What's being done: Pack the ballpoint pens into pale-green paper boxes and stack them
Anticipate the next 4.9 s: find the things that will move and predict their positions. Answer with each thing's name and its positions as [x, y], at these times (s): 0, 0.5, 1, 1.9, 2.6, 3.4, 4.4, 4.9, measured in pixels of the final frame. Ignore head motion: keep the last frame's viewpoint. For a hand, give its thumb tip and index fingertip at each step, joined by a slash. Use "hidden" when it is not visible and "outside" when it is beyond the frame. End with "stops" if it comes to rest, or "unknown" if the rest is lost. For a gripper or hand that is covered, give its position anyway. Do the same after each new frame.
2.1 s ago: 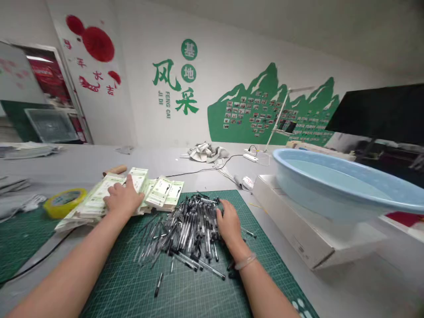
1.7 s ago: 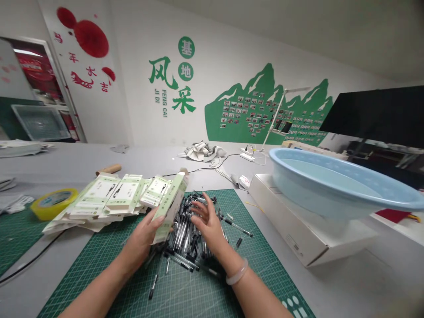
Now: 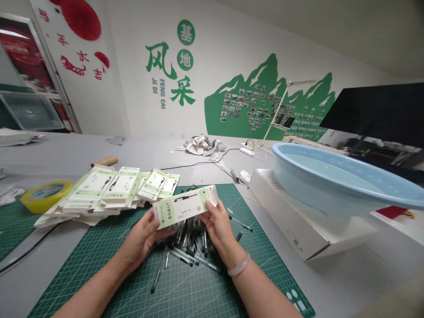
pale-green paper pen box: [185, 208] [186, 259] [178, 242] [177, 262] [179, 266] [182, 266] [189, 208] [182, 181]
left hand: [162, 217]/[166, 204] [166, 239]/[169, 232] [163, 218]/[159, 199] [164, 221]/[161, 214] [166, 222]/[174, 214] [171, 223]/[175, 211] [178, 229]/[177, 214] [172, 193]/[169, 188]
right hand: [208, 203]/[209, 195] [190, 249]/[175, 237] [180, 241]/[188, 199] [173, 250]/[165, 232] [168, 265]/[165, 245] [178, 242]/[166, 236] [200, 207]/[199, 206] [198, 209]/[200, 204]

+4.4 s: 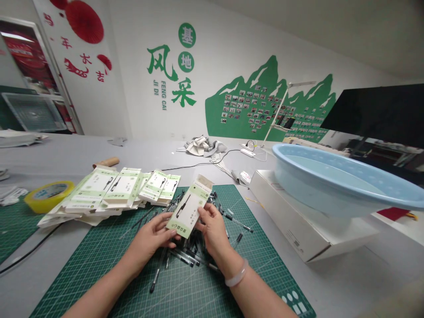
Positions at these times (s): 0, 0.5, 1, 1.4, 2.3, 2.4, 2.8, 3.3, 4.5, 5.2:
pale-green paper pen box: [189, 208] [182, 182] [198, 175] [201, 176] stops
pale-green paper pen box: [153, 185] [153, 185] [153, 185] [153, 185] [168, 177] [176, 191] [193, 214] [194, 216] [194, 209] [196, 206]
left hand: [178, 229]/[177, 215] [173, 193]/[170, 189] [195, 175]/[191, 174] [199, 177]/[197, 177] [169, 184]/[165, 171] [172, 193]/[172, 180] [183, 233]/[183, 204] [178, 221]/[180, 219] [179, 222]/[178, 201] [179, 226]/[178, 207]
right hand: [201, 208]/[200, 207] [198, 209]/[200, 205] [196, 215]/[196, 207] [197, 215]/[197, 206] [195, 215]/[196, 207] [195, 213]/[197, 203] [192, 217]/[191, 207] [202, 208]/[199, 203] [202, 207]/[198, 204] [201, 208]/[197, 206]

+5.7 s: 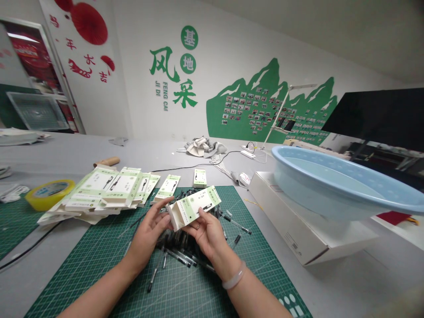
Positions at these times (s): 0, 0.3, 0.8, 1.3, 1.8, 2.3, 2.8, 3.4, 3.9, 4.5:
pale-green paper pen box: [194, 208] [193, 208] [192, 208] [194, 204] [193, 207] [195, 205] [195, 197] [199, 173] stops
left hand: [170, 216]/[171, 198] [173, 218]/[174, 204] [173, 218]/[173, 205] [174, 219]/[173, 205] [170, 217]/[174, 204] [172, 217]/[175, 206] [184, 217]/[187, 197] [206, 181]/[197, 174] [181, 189]/[174, 175] [160, 191]/[158, 181]
right hand: [200, 208]/[195, 207] [197, 210]/[194, 206] [196, 210]/[193, 207] [194, 212]/[193, 206] [195, 212]/[191, 208] [196, 211]/[194, 207] [199, 206]/[197, 207] [205, 202]/[207, 204] [205, 203]/[206, 204] [197, 210]/[200, 208]

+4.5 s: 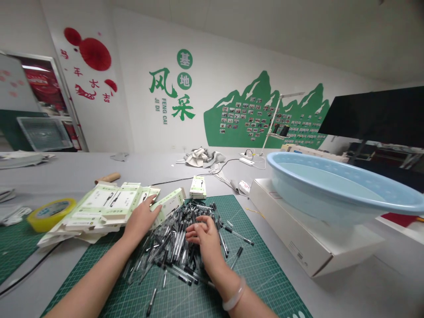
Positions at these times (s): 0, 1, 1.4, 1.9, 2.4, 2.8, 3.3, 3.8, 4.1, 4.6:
pale-green paper pen box: [166, 206] [188, 235] [191, 233] [195, 235] [184, 224] [190, 226] [195, 226] [194, 227] [196, 226] [193, 229]
left hand: [160, 204]/[157, 194] [175, 241]/[181, 230] [172, 236]/[181, 234] [181, 269]/[188, 239] [169, 237]/[168, 225] [172, 235]/[167, 218] [178, 244]/[173, 225] [175, 242]/[172, 227] [169, 238]/[170, 221] [171, 236]/[174, 225]
right hand: [196, 222]/[199, 220] [190, 231]/[186, 220] [198, 220]/[193, 215] [205, 218]/[192, 220] [200, 219]/[192, 219] [194, 234]/[193, 214] [199, 221]/[198, 214] [198, 221]/[198, 215] [203, 217]/[203, 214] [198, 222]/[196, 217]

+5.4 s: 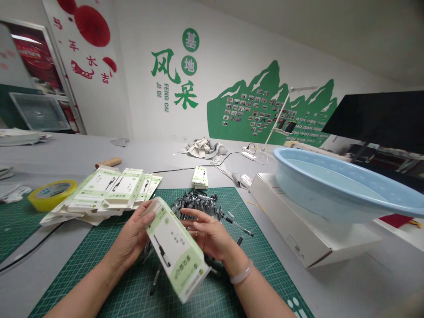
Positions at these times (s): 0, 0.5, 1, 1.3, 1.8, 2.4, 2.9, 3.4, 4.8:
pale-green paper pen box: [175, 248] [176, 252] [174, 260] [172, 264] [173, 264] [178, 268] [176, 267] [181, 268] [181, 180]
left hand: [158, 213]/[159, 201] [172, 225]/[164, 209] [171, 223]/[168, 212] [162, 215]/[170, 208] [168, 220]/[171, 212] [170, 223]/[175, 218] [169, 223]/[172, 213] [171, 224]/[176, 218] [175, 199]/[169, 185]
right hand: [195, 224]/[184, 212] [186, 227]/[194, 206] [182, 231]/[184, 218] [179, 235]/[185, 217] [177, 236]/[183, 214] [178, 235]/[180, 216] [172, 253]/[161, 246] [170, 262]/[166, 247] [211, 202]/[184, 214]

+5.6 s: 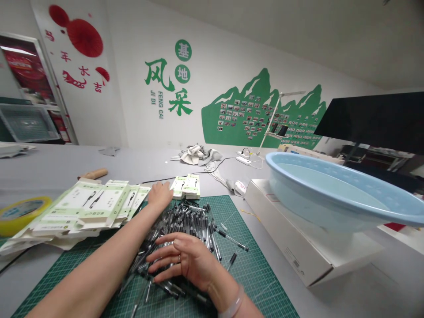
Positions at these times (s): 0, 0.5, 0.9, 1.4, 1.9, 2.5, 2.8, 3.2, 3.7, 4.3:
pale-green paper pen box: [105, 201] [108, 198] [139, 236] [158, 255] [155, 273] [159, 290] [161, 298] [164, 304] [163, 295] [171, 278]
left hand: [171, 190]/[169, 187] [127, 199]/[119, 188] [154, 231]/[155, 202] [161, 252]/[170, 233] [158, 248]/[171, 238] [166, 238]/[171, 226] [165, 241]/[176, 221] [166, 240]/[176, 230] [157, 244]/[163, 234] [142, 311]/[158, 310]
right hand: [176, 244]/[160, 243] [171, 245]/[159, 243] [179, 237]/[183, 215] [177, 237]/[181, 218] [185, 243]/[174, 222] [175, 256]/[170, 227] [176, 251]/[166, 233] [177, 243]/[168, 226] [174, 238]/[167, 230] [185, 225]/[174, 227]

